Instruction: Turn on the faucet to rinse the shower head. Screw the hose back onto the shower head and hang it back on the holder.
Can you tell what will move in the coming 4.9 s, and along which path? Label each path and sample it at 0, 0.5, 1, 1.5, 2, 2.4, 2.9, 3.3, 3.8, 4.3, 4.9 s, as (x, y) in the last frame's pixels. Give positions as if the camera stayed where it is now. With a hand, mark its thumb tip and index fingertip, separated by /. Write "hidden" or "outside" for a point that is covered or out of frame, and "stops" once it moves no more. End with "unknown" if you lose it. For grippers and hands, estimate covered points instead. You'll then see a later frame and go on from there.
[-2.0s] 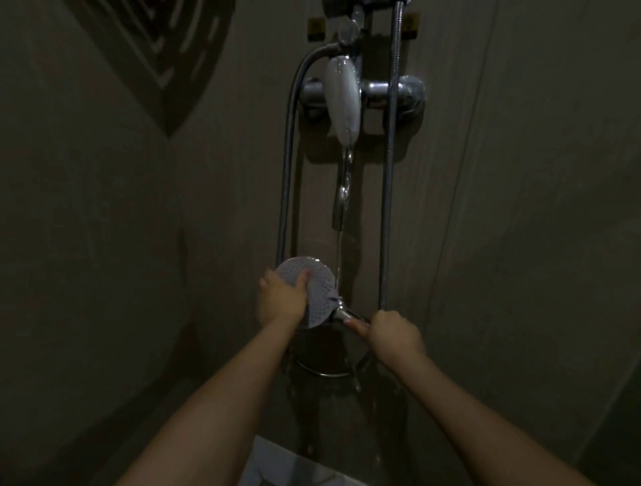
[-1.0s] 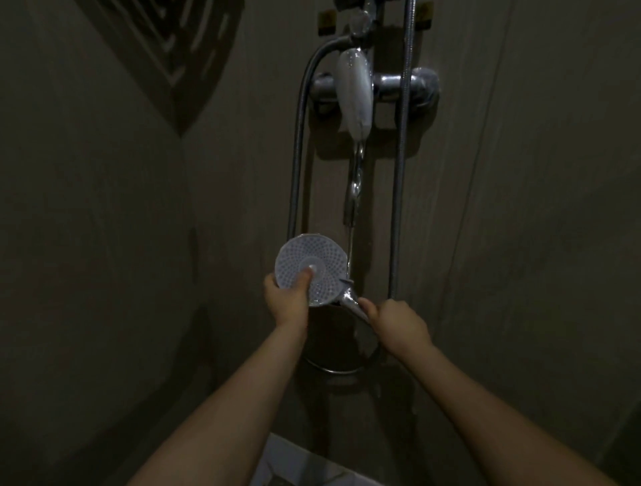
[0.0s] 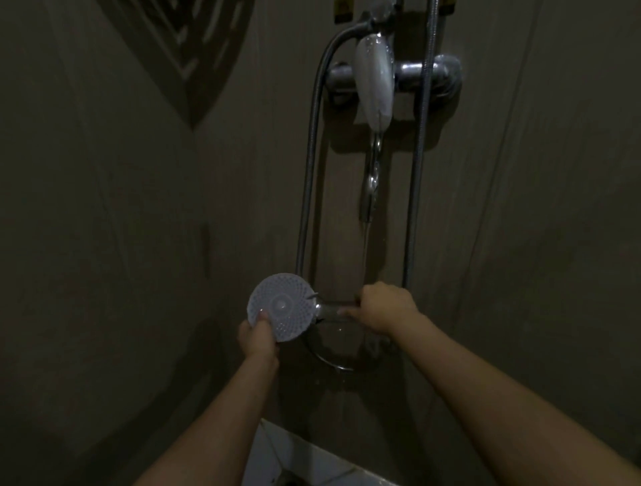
round chrome shower head: (289, 308) (340, 286) (354, 272) (328, 272) (346, 283) (365, 302) (321, 257) (288, 262) (271, 265) (299, 280) (283, 293)
left hand: (265, 313)/(262, 314) (345, 259)/(315, 256) (338, 257)/(326, 257) (366, 296)/(367, 291) (335, 310)/(329, 313) (344, 321)/(333, 326) (338, 284)/(343, 291) (318, 284)/(316, 276) (314, 279)/(327, 277) (307, 341)/(310, 332) (326, 306)/(332, 304)
right hand: (342, 308)/(363, 303) (382, 313)/(397, 304) (390, 313)/(410, 309) (359, 317)/(366, 314) (400, 200)/(387, 225) (370, 117)/(361, 131) (373, 129)/(368, 153) (367, 222)/(364, 249) (329, 324)/(332, 325) (367, 307)/(367, 303) (325, 348)/(332, 336)

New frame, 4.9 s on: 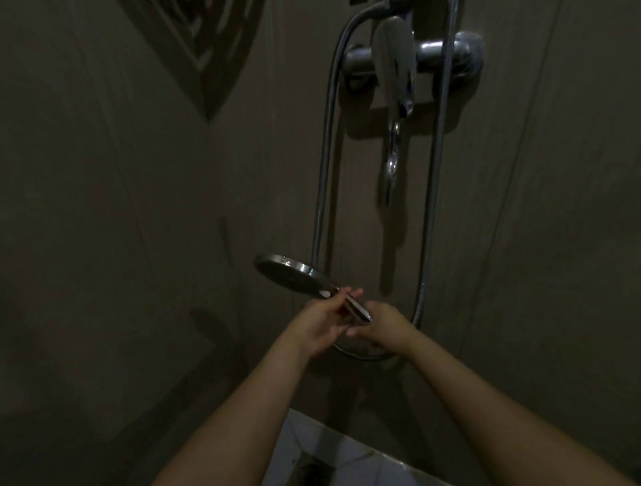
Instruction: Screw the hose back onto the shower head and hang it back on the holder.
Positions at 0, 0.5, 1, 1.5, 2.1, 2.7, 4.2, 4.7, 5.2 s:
round chrome shower head: (302, 280) (281, 250) (231, 105) outside outside outside outside outside outside
flexible metal shower hose: (368, 358) (368, 358) (368, 358) (368, 358) (368, 358) (426, 316) (432, 219) (397, 195) (407, 184)
left hand: (345, 292)/(351, 290) (323, 278)/(324, 273) (289, 131)/(287, 117) outside outside outside outside outside outside
right hand: (345, 333)/(351, 322) (341, 332)/(342, 326) (322, 199)/(317, 204) outside (437, 15)/outside outside outside outside outside

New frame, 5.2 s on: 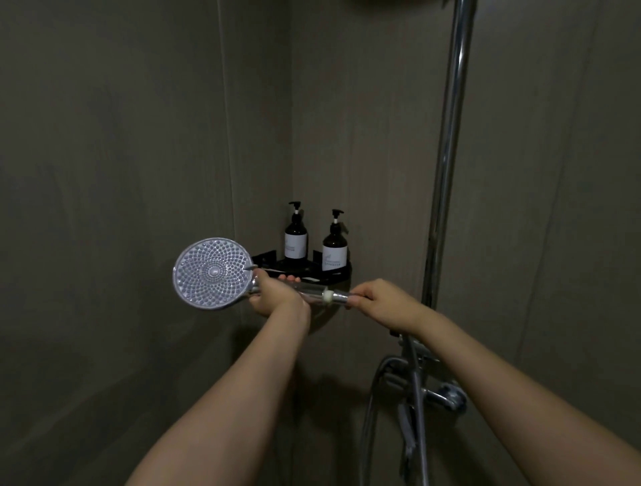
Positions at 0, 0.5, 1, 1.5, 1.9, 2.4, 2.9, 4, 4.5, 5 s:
round chrome shower head: (221, 275) (222, 281) (225, 281) (225, 282) (226, 282) (229, 284) (230, 287) (232, 285) (228, 285) (234, 286)
flexible metal shower hose: (423, 441) (402, 442) (412, 443) (404, 443) (395, 444) (409, 445) (398, 449) (401, 453) (397, 452) (404, 454)
left hand: (265, 268)/(266, 277) (264, 274)/(264, 282) (267, 274)/(265, 284) (267, 275)/(265, 285) (267, 274)/(265, 284) (268, 276)/(266, 287) (270, 279)/(269, 287) stops
right hand: (343, 296)/(342, 308) (340, 312)/(341, 300) (344, 291)/(346, 314) (335, 301)/(340, 295) (334, 298)/(339, 305) (334, 295)/(339, 305) (333, 303)/(337, 305) (333, 304)/(337, 308) (327, 316)/(332, 305) (331, 309)/(337, 311)

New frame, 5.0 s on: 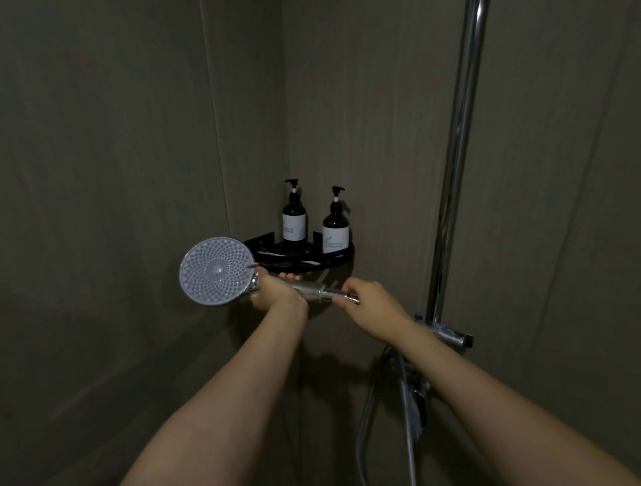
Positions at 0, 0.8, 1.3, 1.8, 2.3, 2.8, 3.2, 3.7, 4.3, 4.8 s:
round chrome shower head: (225, 273) (235, 264) (248, 264) (263, 270) (260, 279) (288, 295) (322, 309) (313, 321) (307, 325) (308, 326)
flexible metal shower hose: (411, 441) (400, 449) (407, 459) (416, 468) (396, 475) outside outside outside outside outside
left hand: (267, 266)/(269, 272) (278, 267)/(282, 272) (304, 275)/(303, 276) (315, 281)/(316, 285) (311, 294)/(312, 295) (332, 319)/(330, 324) (333, 343)/(336, 345) (327, 359)/(329, 359) stops
right hand: (332, 297)/(338, 298) (330, 304)/(337, 312) (341, 327)/(344, 325) (356, 328)/(361, 325) (338, 351)/(349, 349) (348, 398)/(351, 396) (415, 353)/(418, 370) (411, 348)/(414, 354) (408, 357)/(412, 359) (421, 349)/(420, 368)

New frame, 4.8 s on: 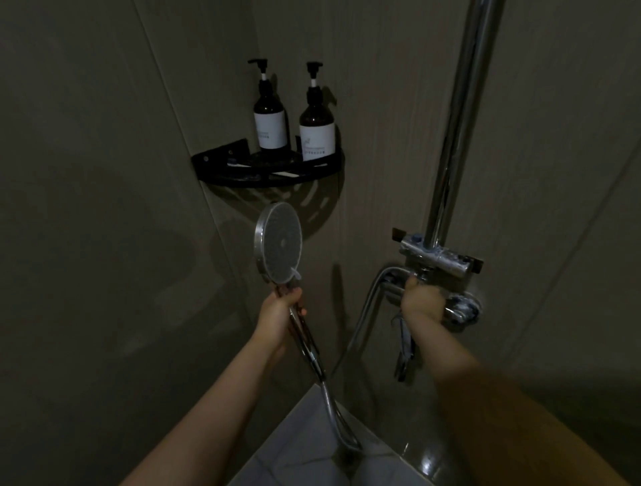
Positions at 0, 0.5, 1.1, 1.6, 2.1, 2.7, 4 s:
round chrome shower head: (279, 251) (273, 252) (271, 252) (267, 251) (272, 260) (305, 279) (300, 300)
flexible metal shower hose: (354, 447) (368, 452) (360, 449) (352, 462) (365, 469) (351, 461) (326, 474)
left hand: (300, 290)/(298, 291) (294, 290)/(292, 290) (291, 291)/(289, 294) (287, 292)/(285, 296) (293, 302)/(290, 306) (306, 328)/(308, 323) (293, 352)/(297, 346)

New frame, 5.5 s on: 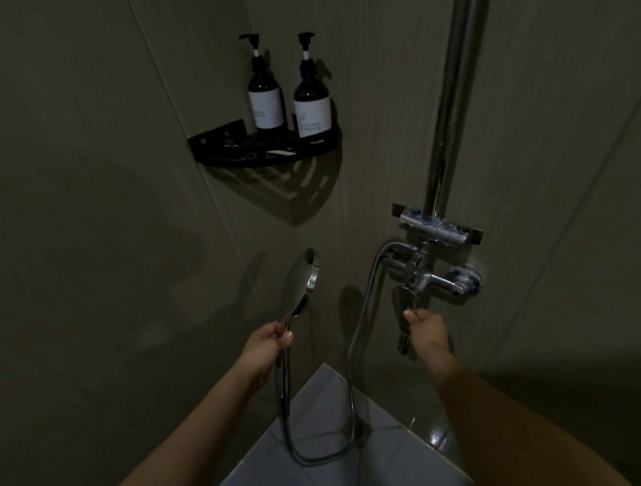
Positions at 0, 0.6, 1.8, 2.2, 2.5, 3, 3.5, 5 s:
round chrome shower head: (298, 291) (291, 293) (282, 291) (280, 288) (280, 289) (294, 272) (344, 239) (545, 106)
flexible metal shower hose: (319, 462) (315, 464) (310, 465) (306, 463) (307, 459) (338, 449) (363, 444) (447, 313)
left hand: (289, 336)/(291, 337) (281, 340)/(283, 341) (274, 338)/(275, 338) (272, 337)/(274, 336) (275, 336)/(273, 338) (285, 317)/(294, 307) (330, 289)/(347, 280) (507, 153)/(513, 138)
right hand: (408, 314)/(406, 324) (400, 313)/(405, 320) (348, 289)/(336, 289) (361, 299)/(353, 306) (386, 317)/(393, 317) (379, 321)/(377, 330) (342, 268)/(337, 261) (498, 206)/(499, 181)

